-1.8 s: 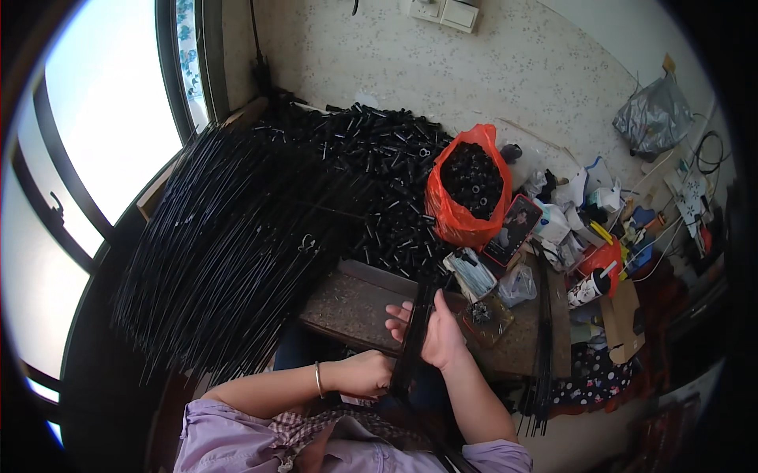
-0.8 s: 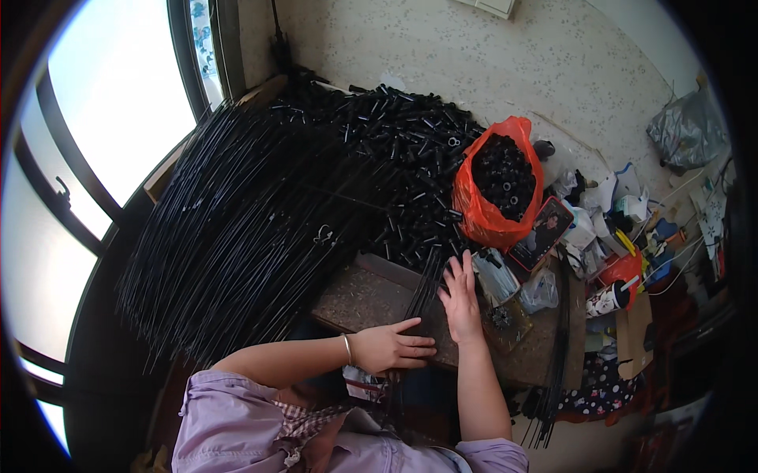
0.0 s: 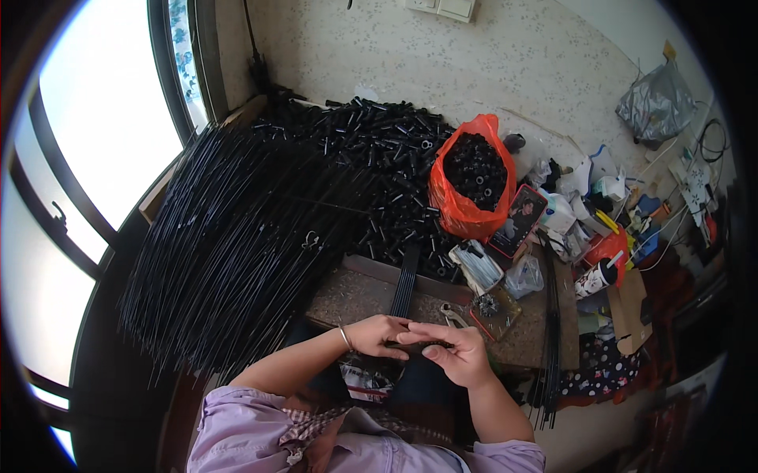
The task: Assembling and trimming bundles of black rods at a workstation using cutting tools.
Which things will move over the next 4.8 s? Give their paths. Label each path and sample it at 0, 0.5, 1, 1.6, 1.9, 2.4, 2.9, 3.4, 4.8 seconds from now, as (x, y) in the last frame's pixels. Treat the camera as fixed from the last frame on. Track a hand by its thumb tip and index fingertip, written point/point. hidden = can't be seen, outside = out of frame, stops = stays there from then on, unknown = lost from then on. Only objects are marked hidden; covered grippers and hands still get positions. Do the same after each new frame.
bundle of black umbrella ribs: (398, 322) (404, 304) (409, 292) (399, 306) (399, 313) (398, 314) (398, 315) (398, 317) (391, 321)
thin metal binding wire: hidden hidden (476, 257) (446, 323) (449, 332) (449, 332) (450, 332) (440, 333) hidden
left hand: (401, 359)/(413, 347) (429, 352)/(443, 339) (431, 331)/(445, 320) (436, 329)/(444, 318) (438, 339)/(446, 326) unknown
right hand: (414, 350)/(407, 332) (470, 261)/(472, 257) (471, 272)/(474, 268) (460, 333)/(456, 323) (466, 338)/(462, 327) (467, 340)/(461, 330) (468, 340)/(462, 330) (450, 341)/(446, 327) (437, 277)/(433, 272)

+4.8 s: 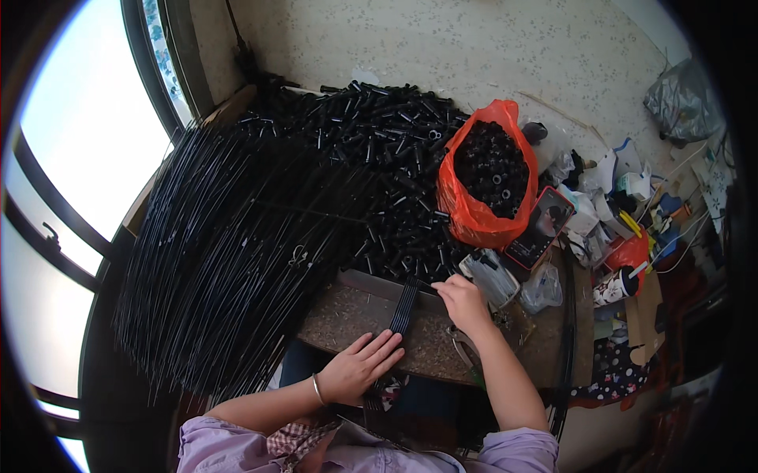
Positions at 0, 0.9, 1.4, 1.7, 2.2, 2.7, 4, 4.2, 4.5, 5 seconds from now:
left hand: (377, 382)/(402, 348) (377, 386)/(403, 350) (376, 386)/(403, 349) (378, 388)/(403, 349) (375, 389)/(403, 350) (373, 389)/(407, 351) (373, 394)/(403, 360) (374, 392)/(403, 360) (373, 393)/(404, 359) (387, 409)/(404, 359)
right hand: (445, 291)/(441, 285) (444, 297)/(437, 293) (442, 293)/(434, 291) (435, 293)/(430, 290) (454, 301)/(446, 295) (448, 300)/(442, 293) (447, 297)/(441, 293) (444, 297)/(437, 293) (434, 290)/(432, 285) (429, 303)/(429, 279)

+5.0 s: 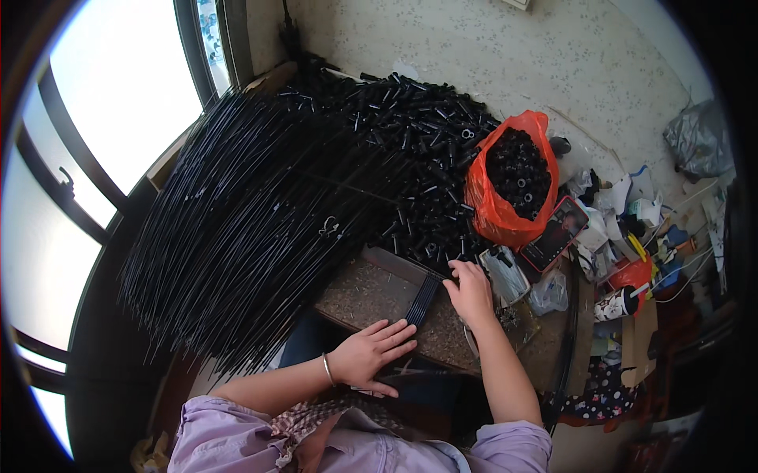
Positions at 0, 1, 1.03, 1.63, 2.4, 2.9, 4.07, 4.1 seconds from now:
bundle of black umbrella ribs: (410, 326) (394, 274) (373, 277) (471, 344) (408, 382) (403, 393) (375, 420) (375, 419)
black plastic umbrella runner: hidden hidden hidden hidden hidden (437, 206) (406, 348) (405, 348)
thin metal binding wire: (415, 372) hidden hidden hidden (436, 334) (442, 345) (417, 353) (416, 353)
thin metal binding wire: (439, 277) outside (256, 19) hidden hidden hidden hidden hidden
left hand: (392, 389)/(415, 341) (419, 333)/(416, 338) (408, 311)/(410, 326) (469, 375)/(481, 323) (428, 172)/(432, 167) (430, 229)/(433, 225) (392, 352)/(401, 340) (392, 351)/(400, 339)
right hand: (444, 290)/(447, 266) (425, 394)/(415, 357) (413, 375)/(389, 353) (459, 349)/(444, 338) (439, 338)/(431, 335) (436, 344)/(429, 341) (412, 360)/(418, 353) (413, 359)/(419, 352)

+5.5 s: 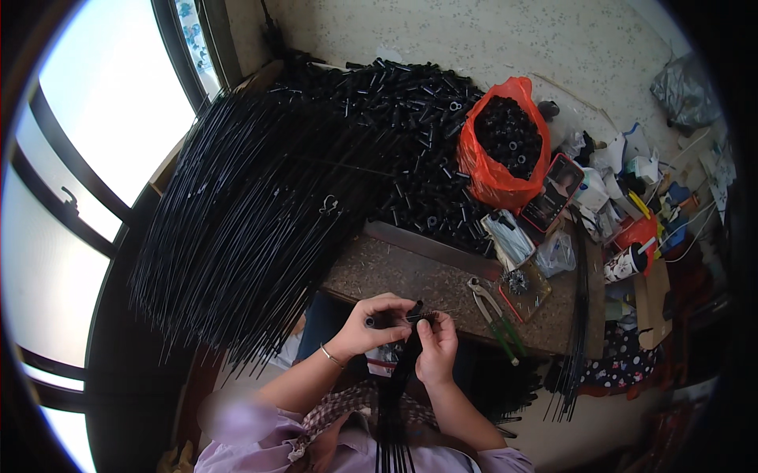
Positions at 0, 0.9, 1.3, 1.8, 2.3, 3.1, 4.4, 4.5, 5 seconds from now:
bundle of black umbrella ribs: (393, 390) (392, 400) (393, 405) (393, 402) (391, 405) (388, 409) (389, 408) (402, 396) (422, 341)
black plastic umbrella runner: (416, 311) (403, 323) (401, 333) (426, 298) (423, 297) (410, 308) (426, 376) (435, 354) hidden
black plastic umbrella runner: (377, 322) (378, 316) (378, 319) hidden hidden hidden hidden hidden (450, 309)
thin metal binding wire: (426, 315) (414, 327) (415, 329) (435, 329) (432, 330) (426, 331) hidden hidden hidden
left hand: (409, 329)/(412, 310) (396, 337)/(396, 327) (391, 344)/(396, 336) (425, 303)/(438, 299) (424, 313)/(411, 300) (416, 323)/(396, 309) (410, 378)/(411, 370) (416, 368)/(413, 361) (433, 363)/(440, 311)
right hand: (422, 321)/(428, 314) (412, 337)/(393, 335) (410, 344)/(396, 342) (420, 339)/(413, 335) (417, 336)/(409, 329) (407, 346)/(403, 341) (412, 386)/(402, 363) (420, 382)/(408, 361) (435, 335)/(442, 322)

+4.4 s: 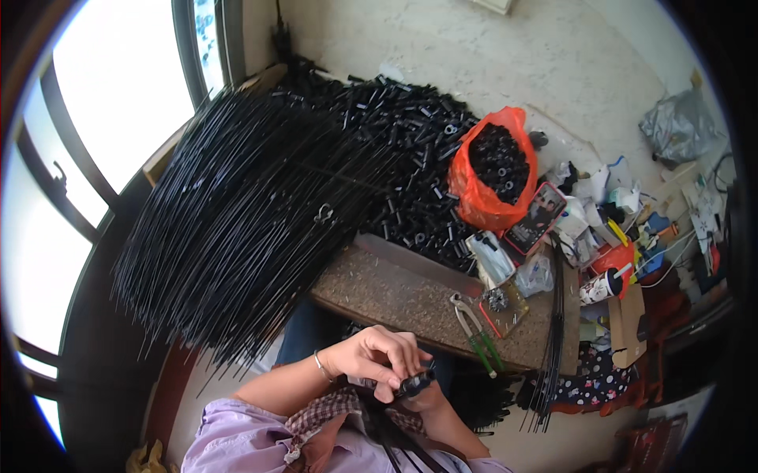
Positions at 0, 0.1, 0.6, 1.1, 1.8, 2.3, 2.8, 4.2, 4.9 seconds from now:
bundle of black umbrella ribs: (377, 414) (390, 403) (410, 351) (380, 368) (374, 363) (382, 350) (389, 332) (361, 333) (380, 317)
green-handled cutting pincers: (476, 333) (476, 333) (476, 333) (476, 333) (476, 333) (476, 333) (476, 333) (423, 383) (412, 373)
black plastic umbrella runner: (413, 384) (423, 364) hidden hidden hidden hidden hidden hidden hidden
black plastic umbrella runner: hidden hidden (438, 322) (403, 344) (390, 349) (396, 317) (397, 312) (377, 301) (403, 299)
thin metal binding wire: hidden hidden hidden (408, 364) (397, 364) (397, 346) (408, 335) (380, 346) hidden
left hand: (401, 385)/(401, 378) (405, 376)/(403, 370) (422, 371)/(429, 324) (395, 374)/(403, 352) (384, 372)/(392, 350) (398, 354)/(402, 333) (404, 340)/(407, 324) (410, 400)/(415, 279) (425, 383)/(418, 304)
right hand: (398, 394)/(389, 372) (407, 390)/(395, 371) (421, 347)/(428, 335) (392, 371)/(398, 360) (385, 367)/(396, 354) (389, 350)/(407, 342) (403, 341)/(417, 330) (430, 420)/(434, 396) (413, 412)/(417, 383)

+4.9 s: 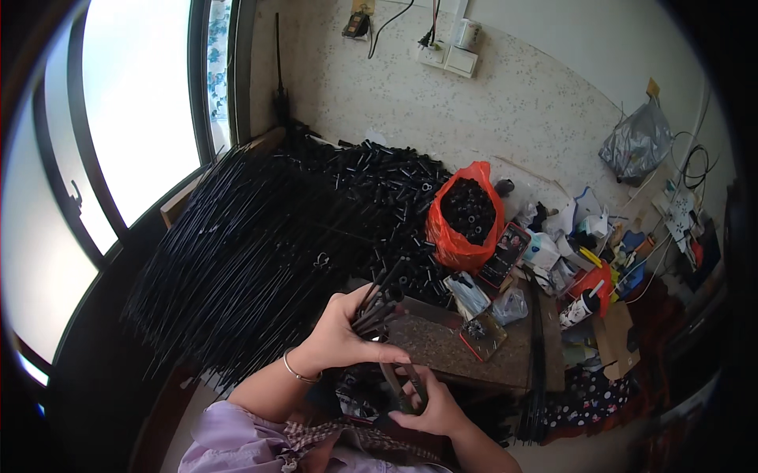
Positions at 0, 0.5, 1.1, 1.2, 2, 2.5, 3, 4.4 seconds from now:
bundle of black umbrella ribs: (371, 319) (374, 319) (364, 316) (361, 314) (353, 323) (333, 311) (345, 315) (367, 315)
green-handled cutting pincers: (400, 381) (416, 372) (421, 365) (396, 386) (403, 372) (446, 345) (426, 353) (402, 378)
black plastic umbrella runner: (387, 305) hidden hidden hidden (362, 302) (341, 296) (355, 298) (382, 301)
left hand: (409, 367)/(399, 310) (407, 369)/(399, 309) (398, 362)/(389, 307) (400, 360)/(392, 312) (400, 344)/(390, 314) (367, 331)/(361, 315) (359, 334)/(365, 320) (400, 368)/(396, 316)
right hand: (404, 415)/(405, 390) (410, 401)/(420, 374) (399, 406)/(402, 384) (393, 415)/(386, 398) (391, 396)/(397, 384) (444, 395)/(446, 370) (453, 389)/(454, 374) (398, 412)/(404, 380)

